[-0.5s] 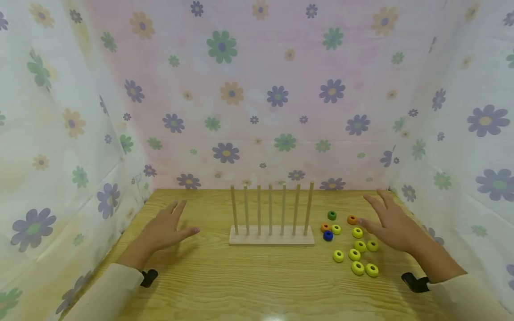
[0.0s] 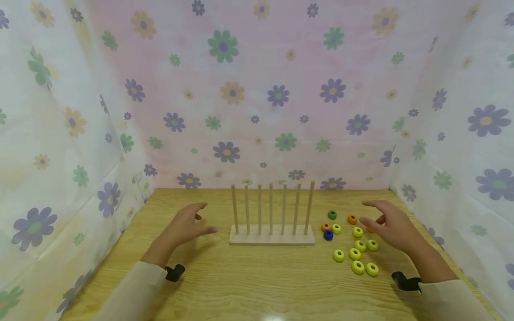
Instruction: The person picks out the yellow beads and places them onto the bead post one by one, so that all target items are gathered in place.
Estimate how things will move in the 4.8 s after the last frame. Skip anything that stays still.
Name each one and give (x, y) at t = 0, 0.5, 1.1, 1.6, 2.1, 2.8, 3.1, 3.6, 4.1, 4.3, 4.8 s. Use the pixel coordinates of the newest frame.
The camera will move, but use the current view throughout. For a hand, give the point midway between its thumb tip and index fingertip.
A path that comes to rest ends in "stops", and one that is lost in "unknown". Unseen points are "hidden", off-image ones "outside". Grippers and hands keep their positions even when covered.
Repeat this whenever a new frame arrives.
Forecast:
yellow bead: (357, 232) (357, 232) (357, 232) (357, 232) (357, 232) (356, 230) (355, 228) (352, 222) (344, 211) (342, 208) (334, 200)
left hand: (215, 216) (230, 220) (238, 231) stops
right hand: (366, 212) (365, 219) (367, 225) (366, 228) (363, 229) (361, 229) (360, 226) (357, 222) (351, 213) (349, 208) (340, 202)

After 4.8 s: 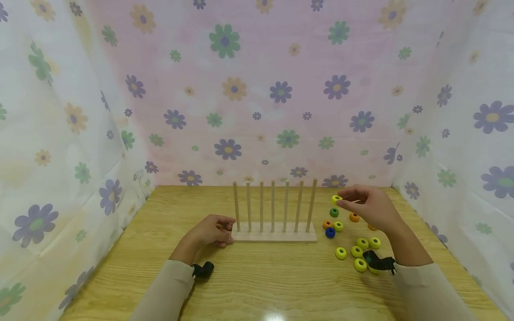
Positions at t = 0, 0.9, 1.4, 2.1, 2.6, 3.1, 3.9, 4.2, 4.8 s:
yellow bead: (337, 199) (324, 192) (316, 190) (305, 185) (293, 182) (282, 178) (263, 179) (254, 178) (242, 177)
right hand: (343, 200) (331, 193) (322, 192) (311, 187) (299, 184) (288, 179) (268, 180) (259, 178) (246, 178)

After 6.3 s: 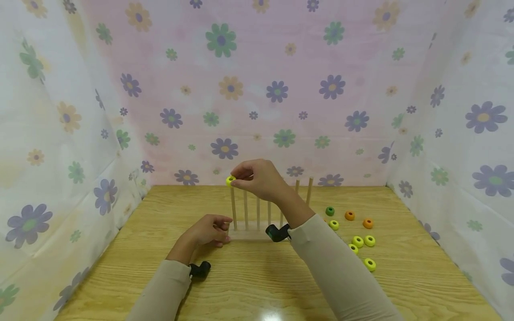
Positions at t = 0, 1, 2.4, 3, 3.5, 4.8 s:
yellow bead: (230, 180) (231, 184) (235, 228) stops
right hand: (236, 182) (236, 183) (237, 183) (240, 181) (248, 182) (279, 198)

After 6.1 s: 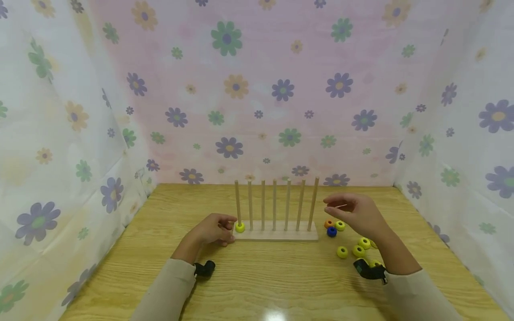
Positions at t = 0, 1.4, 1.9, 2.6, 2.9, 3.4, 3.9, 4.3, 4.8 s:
yellow bead: (341, 226) (341, 226) (341, 226) (340, 224) (340, 225) (340, 225) (340, 222) (341, 218) (337, 211)
right hand: (331, 207) (347, 218) (347, 222) (343, 225) (344, 226) (344, 226) (345, 223) (346, 218) (342, 212)

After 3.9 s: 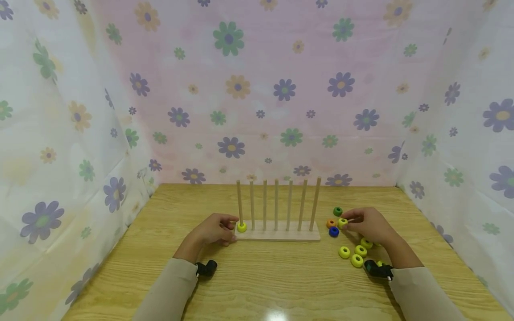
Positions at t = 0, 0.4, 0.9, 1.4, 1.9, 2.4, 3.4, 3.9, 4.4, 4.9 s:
yellow bead: (342, 222) (343, 218) (339, 211) (337, 203) (334, 194) (331, 189) (318, 179) (304, 177) (287, 177) (275, 176)
right hand: (347, 223) (348, 218) (344, 212) (341, 205) (338, 197) (337, 191) (322, 180) (308, 179) (291, 178) (278, 178)

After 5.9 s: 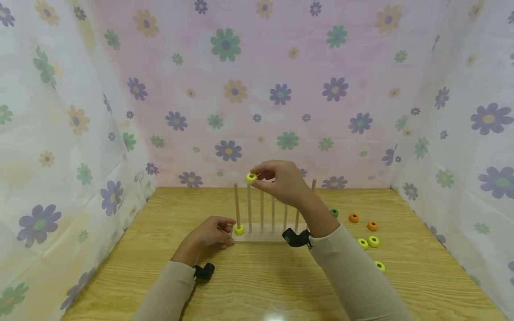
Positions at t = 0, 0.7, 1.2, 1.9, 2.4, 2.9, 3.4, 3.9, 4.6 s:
yellow bead: (251, 178) (241, 181) (236, 182) stops
right hand: (255, 180) (245, 182) stops

